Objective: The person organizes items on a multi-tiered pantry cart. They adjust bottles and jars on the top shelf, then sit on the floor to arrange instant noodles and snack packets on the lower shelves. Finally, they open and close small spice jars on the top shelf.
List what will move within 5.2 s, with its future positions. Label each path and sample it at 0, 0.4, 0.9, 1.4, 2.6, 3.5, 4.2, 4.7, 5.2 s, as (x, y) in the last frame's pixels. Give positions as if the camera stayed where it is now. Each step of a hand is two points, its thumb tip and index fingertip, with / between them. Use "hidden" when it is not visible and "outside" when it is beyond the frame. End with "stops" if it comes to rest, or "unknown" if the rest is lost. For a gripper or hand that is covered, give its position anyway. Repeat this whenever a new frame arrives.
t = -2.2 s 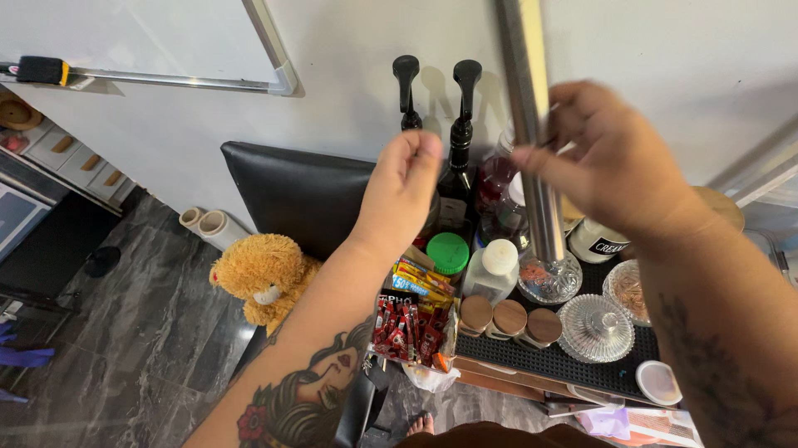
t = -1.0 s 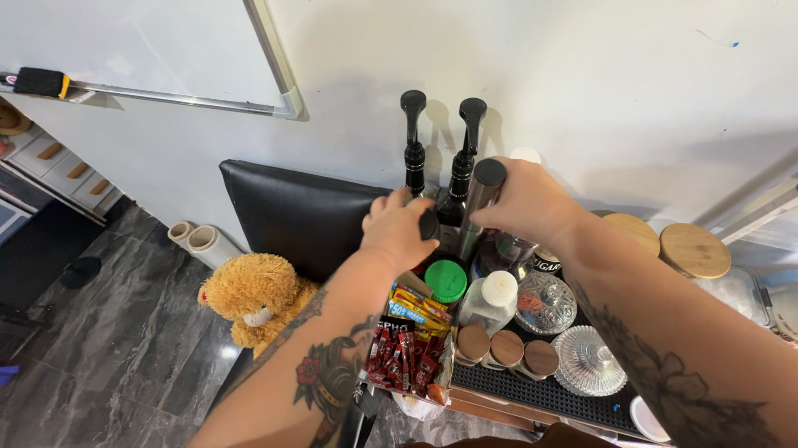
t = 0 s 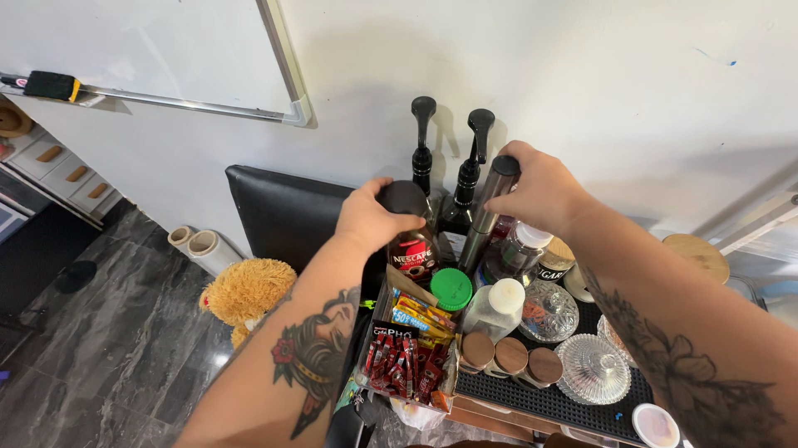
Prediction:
steel muddler with black tip: (487, 215) (486, 211) (481, 229) (472, 241) hidden (492, 238) (492, 238) (481, 235) (477, 236)
Nescafe coffee jar: (408, 233) (402, 229) (405, 233) (411, 229) (464, 134) (529, 120) (447, 129) (442, 189) (440, 211)
left hand: (421, 225)/(390, 184) (408, 213)/(378, 181) (417, 223)/(387, 182) (425, 231)/(397, 180) (477, 78)/(418, 22) (452, 129)/(418, 49) (470, 159)/(416, 44) (461, 213)/(424, 128) (457, 236)/(425, 163)
right hand: (491, 208)/(501, 166) (493, 194)/(515, 165) (490, 223)/(501, 194) (495, 230)/(494, 212) (464, 227)/(472, 156) (566, 184)/(607, 80) (500, 216)/(502, 157) (490, 239)/(491, 200) (493, 228)/(492, 202)

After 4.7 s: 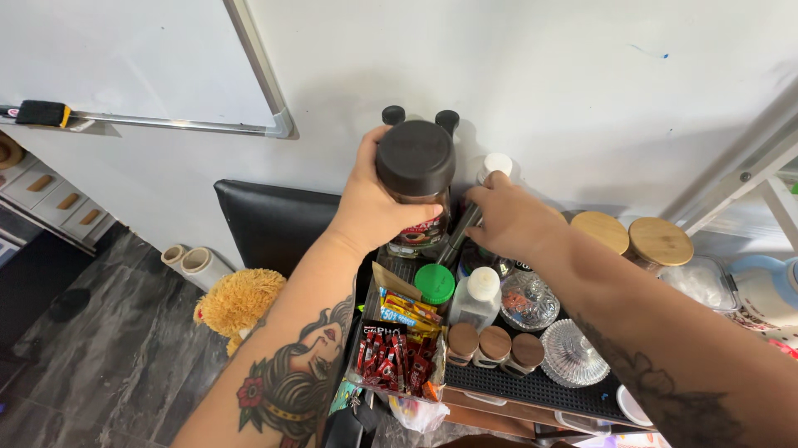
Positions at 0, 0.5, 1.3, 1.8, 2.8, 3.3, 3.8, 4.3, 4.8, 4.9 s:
steel muddler with black tip: (461, 230) (458, 232) (458, 234) (456, 236) (454, 240) (453, 246) stops
Nescafe coffee jar: (416, 187) (420, 210) (423, 216) (405, 218) (411, 248) (404, 252) stops
left hand: (439, 209)/(399, 133) (440, 233)/(405, 166) (439, 244)/(417, 170) (428, 232)/(389, 173) (420, 274)/(398, 218) (416, 274)/(379, 219) (396, 302)/(387, 284) (402, 327)/(401, 301) (396, 358)/(397, 303) (402, 353)/(400, 301)
right hand: (472, 234)/(470, 198) (474, 223)/(472, 200) (477, 217)/(467, 209) (470, 216)/(464, 203) (457, 226)/(459, 208) (462, 236)/(460, 211) (464, 246)/(458, 214) (457, 254)/(453, 211) (444, 367)/(433, 347) (443, 375)/(432, 354)

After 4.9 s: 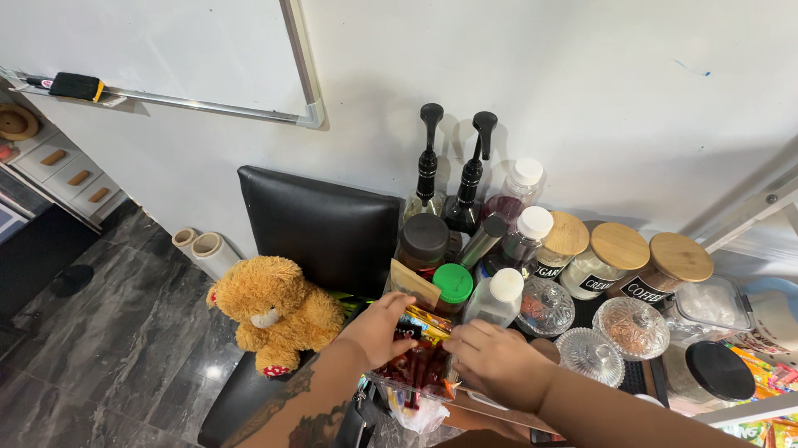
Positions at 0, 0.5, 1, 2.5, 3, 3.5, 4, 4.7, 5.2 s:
left hand: (415, 346)/(415, 294) (408, 369)/(390, 308) (411, 361)/(393, 319) (397, 366)/(400, 330) (407, 379)/(391, 308) (375, 391)/(340, 357) outside outside (386, 447)/(390, 421)
right hand: (458, 370)/(448, 347) (449, 379)/(441, 345) (441, 382)/(430, 355) (439, 361)/(429, 351) (428, 374)/(423, 342) outside outside outside outside

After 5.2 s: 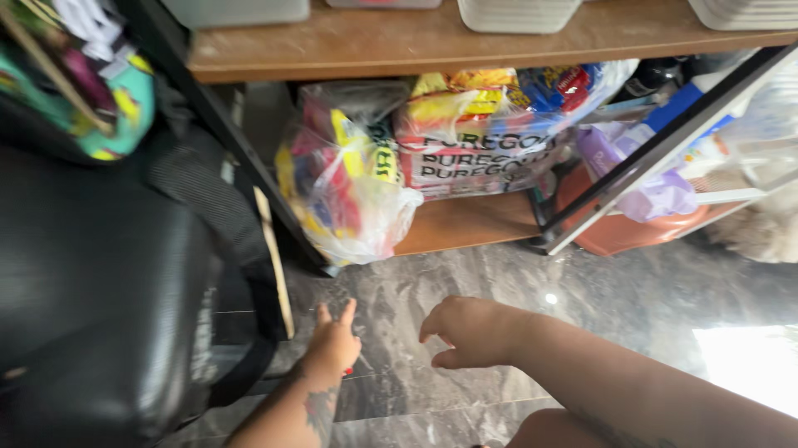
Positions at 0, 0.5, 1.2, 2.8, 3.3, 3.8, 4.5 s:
single red coffee stick sachet: (348, 370) (348, 370) (337, 337) hidden hidden hidden hidden
clear plastic bin of Pringles cans: (386, 7) (386, 7) (386, 7) (386, 7) (373, 29) (401, 78) (409, 78)
left hand: (355, 340)/(350, 300) (361, 343)/(349, 315) (347, 348)/(349, 344) unknown
right hand: (442, 365)/(427, 343) (460, 361)/(447, 335) (441, 367)/(428, 335) (399, 40)/outside (413, 21)/(400, 13) (415, 78)/(419, 64) (462, 110)/(454, 62)

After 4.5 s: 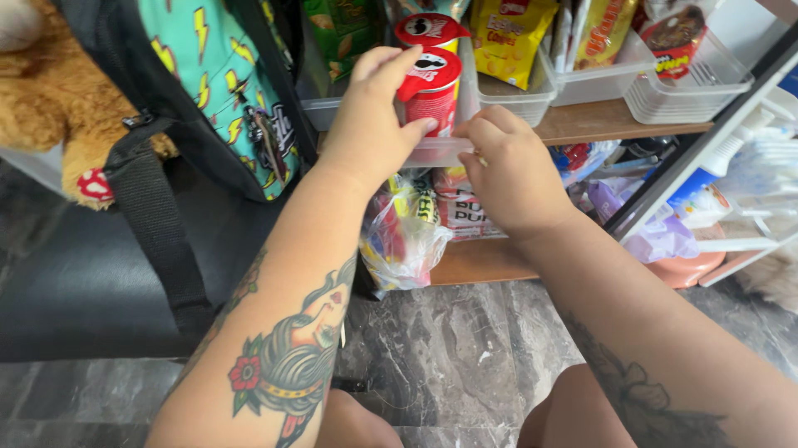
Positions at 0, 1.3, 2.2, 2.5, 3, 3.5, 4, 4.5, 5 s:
clear plastic bin of Pringles cans: (436, 139) (439, 121) (441, 109) (439, 94) (444, 87) (444, 91) (421, 93) stops
clear plastic bin of yellow cookie packets: (514, 95) (514, 95) (507, 101) (512, 87) (519, 78) (516, 89) (529, 99) (555, 150) (555, 169)
yellow Eggnog cookie packet: (509, 40) (509, 40) (509, 40) (509, 40) (509, 40) (509, 40) (509, 40) (527, 94) (532, 130)
left hand: (431, 130)/(418, 49) (448, 139)/(399, 42) (432, 134)/(401, 73) (433, 122)/(406, 64) (435, 119)/(405, 63) (436, 124)/(405, 60) (517, 124)/(518, 106) (540, 200)/(549, 188) (550, 230)/(550, 207)
right hand: (464, 161)/(458, 137) (473, 141)/(462, 117) (506, 136)/(503, 95) (505, 126)/(504, 88) (506, 122)/(508, 88) (518, 116)/(512, 90) (574, 118)/(581, 66) (560, 101)/(609, 29) (541, 113)/(553, 86)

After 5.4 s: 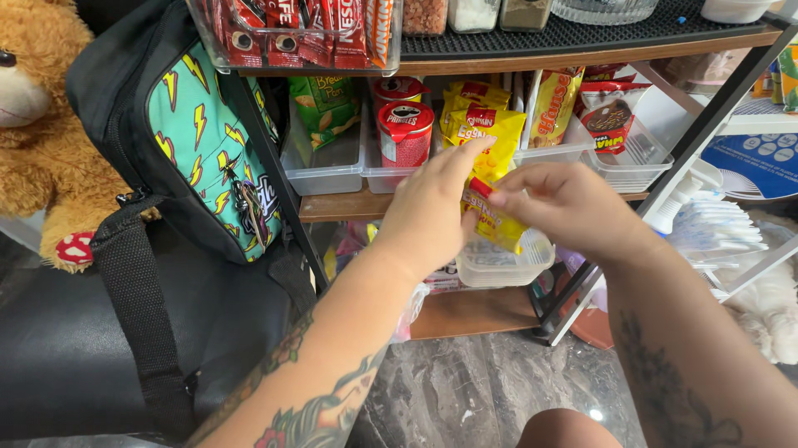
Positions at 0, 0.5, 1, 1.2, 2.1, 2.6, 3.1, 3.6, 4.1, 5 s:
clear plastic bin of yellow cookie packets: (503, 249) (503, 249) (503, 249) (503, 249) (503, 249) (503, 249) (503, 249) (506, 216) (490, 177) (487, 160)
yellow Eggnog cookie packet: (496, 214) (500, 221) (505, 220) (505, 220) (514, 221) (516, 214) (512, 169) (481, 151) (482, 122) (482, 122)
yellow Eggnog cookie packet: (486, 141) (484, 143) (504, 187) (506, 183) (517, 181) (519, 173) (500, 142) (485, 114) (482, 95) hidden
clear plastic bin of Hansel biscuit packs: (555, 139) hidden hidden hidden hidden hidden hidden hidden (550, 152) (570, 176)
left hand: (475, 213)/(486, 152) (478, 213)/(478, 188) (480, 209)/(485, 184) (479, 210)/(486, 183) (490, 208)/(497, 183) (488, 193)/(493, 179) (509, 192)/(501, 163) (489, 235)/(492, 236) (485, 202)/(489, 202) (506, 192)/(510, 149)
right hand: (498, 205)/(497, 207) (492, 145)/(504, 112) (511, 128)/(511, 122) (484, 159)/(491, 147) (491, 141)/(492, 122) (532, 132)/(549, 136) (502, 191)/(511, 146) (491, 168)/(511, 133) (569, 177)/(561, 149) (568, 190)/(572, 169)

